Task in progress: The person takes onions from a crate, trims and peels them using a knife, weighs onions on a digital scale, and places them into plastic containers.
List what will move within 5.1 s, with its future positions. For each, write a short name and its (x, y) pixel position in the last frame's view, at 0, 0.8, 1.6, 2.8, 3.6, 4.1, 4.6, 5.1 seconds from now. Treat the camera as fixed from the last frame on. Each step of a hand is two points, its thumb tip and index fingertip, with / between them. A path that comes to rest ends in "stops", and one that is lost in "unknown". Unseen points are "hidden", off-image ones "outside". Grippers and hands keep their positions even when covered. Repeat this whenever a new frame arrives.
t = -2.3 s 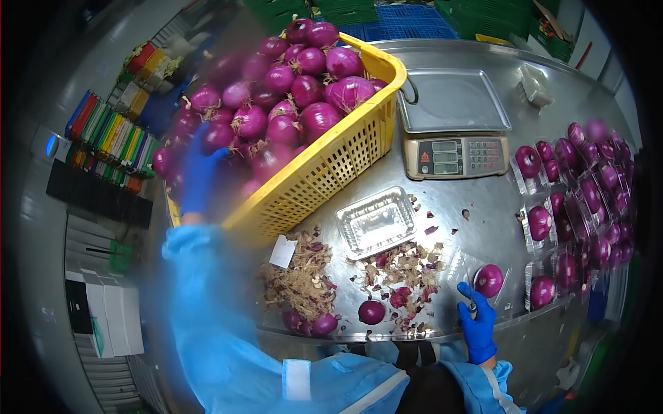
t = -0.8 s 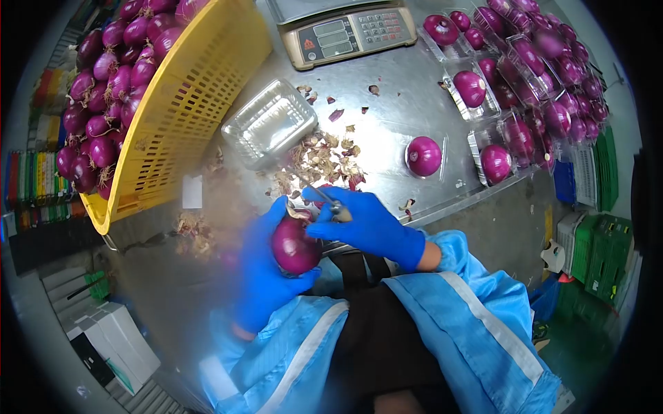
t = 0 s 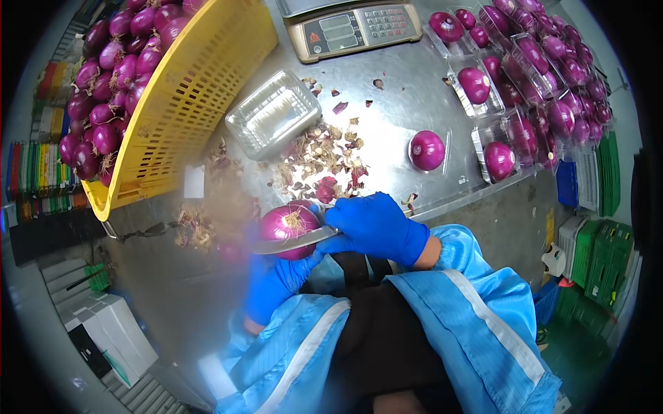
curved knife: (302, 240) (424, 187) (469, 132) hidden (483, 107) (446, 126) (460, 156) (389, 178)
red onion: (427, 150) (427, 150) (445, 138) hidden hidden hidden hidden hidden
red onion: (289, 231) (339, 183) (416, 125) hidden hidden hidden hidden hidden
red onion: (71, 149) (71, 149) (71, 149) (71, 149) (71, 149) (71, 149) (62, 154) (52, 160)
clear plastic tray: hidden hidden hidden hidden (275, 108) (422, 120) (412, 144) (412, 144)
left hand: (264, 225)/(299, 212) (362, 200)/(328, 151) (410, 136)/(385, 105) (343, 110)/(337, 85) (274, 140)/(279, 127) (303, 165)/(294, 111) (68, 153)/(48, 160) (58, 153)/(45, 157)
right hand: (325, 249)/(330, 223) (410, 189)/(410, 176) (456, 153)/(456, 154) (586, 62)/(586, 62) (470, 112)/(464, 97) (437, 151)/(438, 147) (451, 164)/(455, 149) (378, 185)/(380, 168)

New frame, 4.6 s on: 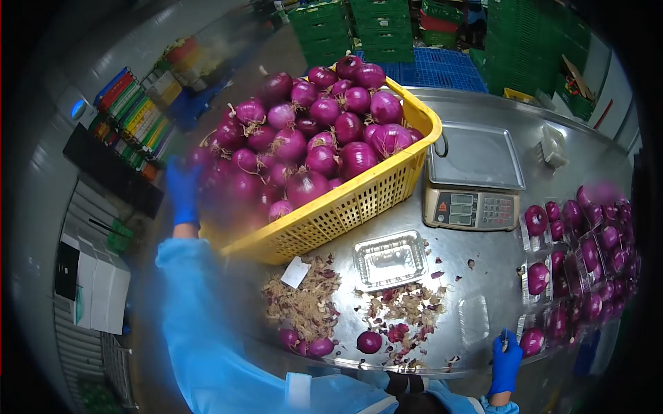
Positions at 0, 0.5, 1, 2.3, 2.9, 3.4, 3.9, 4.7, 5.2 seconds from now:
curved knife: (504, 337) (453, 344) (381, 344) (384, 360) (441, 349) (486, 317) (410, 356) (388, 360) (414, 350)
red onion: (193, 161) (185, 161) (364, 327) (374, 351) (424, 345) (480, 333) stops
red onion: hidden hidden (215, 189) (215, 189) (215, 189) (215, 189) (221, 178) (364, 353) (362, 363)
left hand: (201, 167)/(176, 152) (195, 162)/(176, 148) (371, 351)/(357, 294) (349, 337)/(380, 341) (407, 343)/(426, 344) (323, 309)/(324, 291) (220, 199)/(210, 163) (361, 366)/(371, 325) (375, 383)/(378, 332)
right hand: (495, 343)/(503, 331) (444, 347)/(450, 335) (392, 359)/(403, 343) (398, 369)/(413, 356) (419, 363)/(444, 325) (476, 345)/(496, 318) (411, 364)/(414, 342) (399, 374)/(411, 359) (423, 360)/(424, 359)

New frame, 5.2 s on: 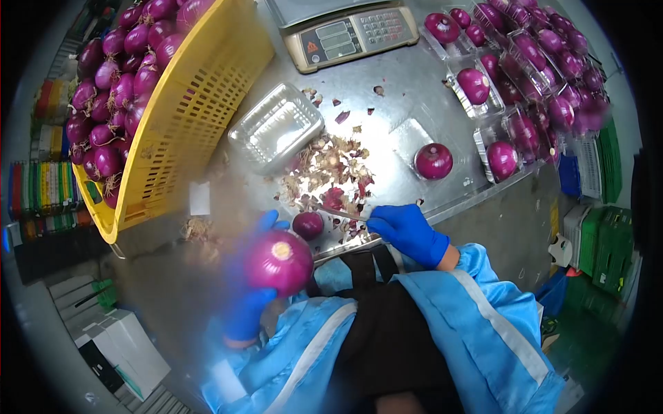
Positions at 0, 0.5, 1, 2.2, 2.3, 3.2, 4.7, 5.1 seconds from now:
curved knife: (347, 214) (314, 250) (330, 222) (485, 157) (531, 155) (598, 144) (452, 138) (440, 170)
red onion: (433, 161) (433, 161) (433, 161) (464, 158) (511, 146) hidden hidden hidden
red onion: (278, 263) (286, 231) (283, 238) (434, 125) (480, 106) hidden hidden hidden
clear plastic tray: (417, 148) (417, 148) (417, 148) (448, 144) (494, 128) hidden hidden hidden
clear plastic tray: hidden hidden hidden hidden hidden hidden (426, 157) (412, 164)
left hand: (284, 289)/(272, 214) (243, 235)/(286, 212) (249, 242)/(277, 221) (442, 123)/(427, 98) (488, 113)/(469, 78) (332, 134)/(311, 103) (98, 153)/(71, 143) (88, 122)/(66, 118)
right hand: (365, 222)/(369, 220) (335, 254)/(344, 225) (349, 234)/(352, 218) (466, 180)/(469, 173) (511, 173)/(511, 170) (608, 132)/(604, 128) (450, 160)/(460, 147) (433, 181)/(443, 159)

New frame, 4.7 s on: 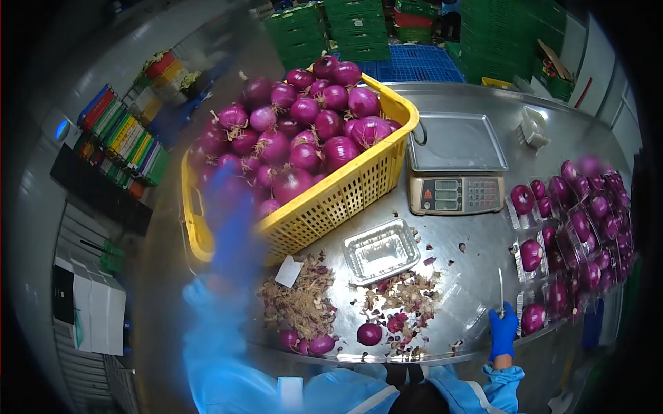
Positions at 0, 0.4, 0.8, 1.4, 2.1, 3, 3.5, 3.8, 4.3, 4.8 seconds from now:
curved knife: (501, 296) (486, 320) (432, 319) (397, 351) (398, 343) (399, 341) (417, 330) (439, 333) (471, 317) (493, 304)
red onion: hidden (219, 131) (281, 244) (379, 354) (382, 333) (373, 341) (360, 341) (418, 336) (480, 313) (480, 312)
clear plastic tray: (477, 307) (464, 310) (464, 310) (464, 310) (464, 310) (464, 310) (464, 310) (464, 310) (465, 301) (468, 309)
left hand: (258, 196)/(237, 167) (227, 144)/(207, 122) (273, 250)/(277, 209) (391, 344)/(397, 329) (399, 356)/(389, 307) (359, 325)/(390, 326) (360, 332)/(379, 317) (432, 354)/(419, 310) (452, 286)/(449, 273) (434, 308)/(438, 299)
right hand: (493, 313)/(504, 304) (479, 327)/(491, 312) (426, 328)/(432, 310) (418, 355)/(427, 341) (411, 353)/(425, 344) (411, 353)/(420, 337) (422, 344)/(425, 337) (427, 350)/(440, 317) (477, 318)/(496, 299) (482, 322)/(498, 301)

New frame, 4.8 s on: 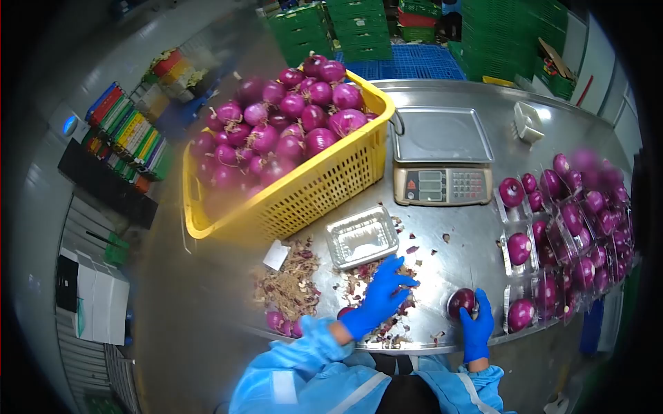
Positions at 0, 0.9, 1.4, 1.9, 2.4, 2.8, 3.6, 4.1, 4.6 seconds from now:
curved knife: (474, 295) (419, 295) (414, 295) (410, 297) (352, 307) (372, 322) (356, 328) (360, 325) (359, 340)
red onion: hidden hidden (237, 88) (236, 88) (333, 287) (342, 316) (350, 311) (347, 320) (343, 341)
left hand: (408, 292)/(412, 283) (214, 129)/(208, 117) (255, 82)/(226, 73) (225, 95)/(231, 88) (319, 310)/(338, 259) (334, 342)/(348, 286) (347, 309)/(352, 297) (321, 302)/(358, 307) (322, 321)/(361, 330)
right hand: (463, 313)/(480, 292) (416, 304)/(422, 288) (410, 304)/(418, 287) (405, 305)/(412, 289) (372, 320)/(380, 301) (379, 334)/(388, 323) (371, 339)/(386, 323) (374, 335)/(391, 324) (376, 347)/(384, 339)

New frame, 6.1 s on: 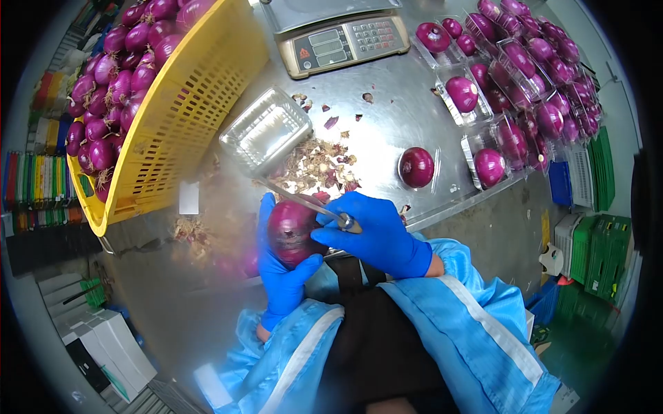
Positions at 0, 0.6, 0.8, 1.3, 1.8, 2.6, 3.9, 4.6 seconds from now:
curved knife: (316, 208) (351, 202) (313, 204) (350, 196) (321, 242) (332, 208) (336, 202) (290, 226)
red onion: (296, 231) (292, 234) (288, 227) (294, 242) (276, 241) (283, 236) (269, 247) (285, 251)
left hand: (321, 260)/(270, 205) (278, 255)/(272, 222) (292, 252)/(267, 214) (282, 260)/(272, 227) (251, 252)/(258, 225) (266, 245)/(269, 223) (248, 257)/(250, 232) (254, 249)/(280, 232)
right hand: (322, 237)/(326, 216) (328, 215)/(330, 201) (318, 236)/(322, 208) (342, 204)/(346, 192) (347, 249)/(355, 229) (330, 228)/(327, 216) (316, 212)/(315, 184) (309, 241)/(298, 205)

